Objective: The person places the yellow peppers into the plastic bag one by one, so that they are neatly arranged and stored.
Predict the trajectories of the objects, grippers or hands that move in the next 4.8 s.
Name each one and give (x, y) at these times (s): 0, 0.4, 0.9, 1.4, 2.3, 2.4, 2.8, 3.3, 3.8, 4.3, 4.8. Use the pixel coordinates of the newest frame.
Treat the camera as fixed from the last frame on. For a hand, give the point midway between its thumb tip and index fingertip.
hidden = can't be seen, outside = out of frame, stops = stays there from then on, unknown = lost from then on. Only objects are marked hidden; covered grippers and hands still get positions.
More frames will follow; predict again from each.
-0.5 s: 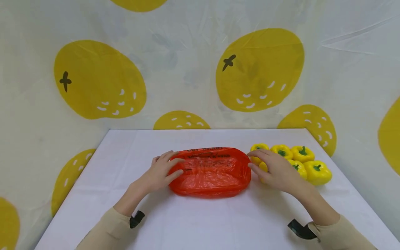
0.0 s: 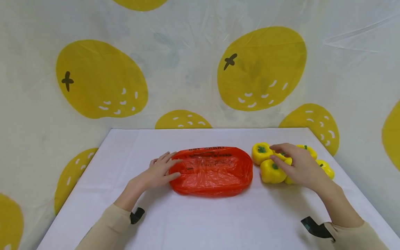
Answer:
yellow bell pepper: (325, 170) (325, 170) (325, 170) (325, 170) (325, 170) (325, 170) (321, 174) (320, 173) (324, 173) (329, 168) (328, 152)
right hand: (276, 155) (288, 152) (304, 154) (321, 156) (326, 165) (325, 166) (325, 169) (325, 171) (330, 170) (336, 164) (334, 149)

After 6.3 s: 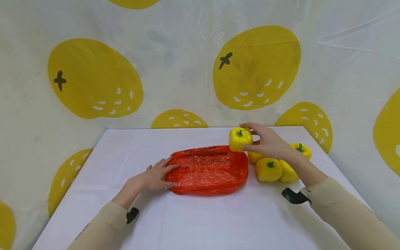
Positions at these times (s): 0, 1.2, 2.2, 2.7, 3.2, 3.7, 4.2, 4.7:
yellow bell pepper: (241, 140) (207, 154) (193, 157) (190, 158) stops
right hand: (244, 138) (211, 152) (196, 155) (193, 156) (194, 156) (203, 158) (220, 152) (245, 149)

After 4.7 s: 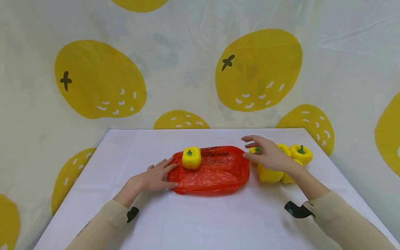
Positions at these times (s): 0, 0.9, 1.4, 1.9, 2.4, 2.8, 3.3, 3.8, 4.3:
right hand: (247, 149) (287, 143) (304, 139) (313, 140) (308, 145) (306, 149) (303, 153) (304, 154) (307, 152)

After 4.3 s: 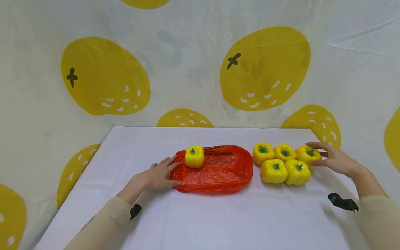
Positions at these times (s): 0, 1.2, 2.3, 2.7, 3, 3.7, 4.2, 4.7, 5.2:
yellow bell pepper: (308, 154) (307, 136) (280, 133) (270, 136) (261, 139) (241, 147) (230, 156) (220, 163) (212, 168)
right hand: (312, 154) (313, 133) (284, 131) (274, 135) (265, 138) (244, 147) (233, 154) (223, 162) (215, 167)

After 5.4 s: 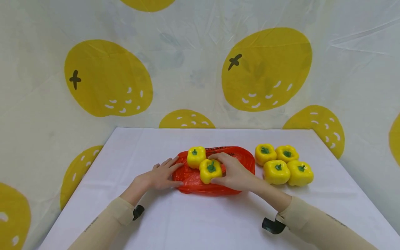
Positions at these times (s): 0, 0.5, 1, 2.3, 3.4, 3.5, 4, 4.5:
yellow bell pepper: (211, 171) (203, 175) (202, 176) (196, 175) stops
right hand: (213, 170) (207, 173) (205, 176) (203, 174) (210, 172) (211, 172) (227, 167) (253, 157)

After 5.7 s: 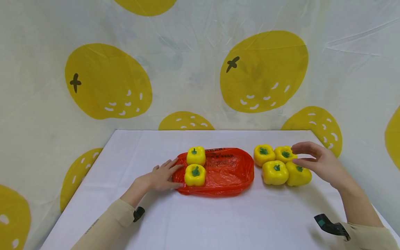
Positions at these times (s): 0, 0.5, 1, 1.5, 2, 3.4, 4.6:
yellow bell pepper: (298, 174) (298, 174) (298, 174) (298, 173) (299, 173) (296, 150) (239, 149)
right hand: (299, 154) (305, 158) (304, 163) (302, 167) (303, 170) (306, 146) (244, 147)

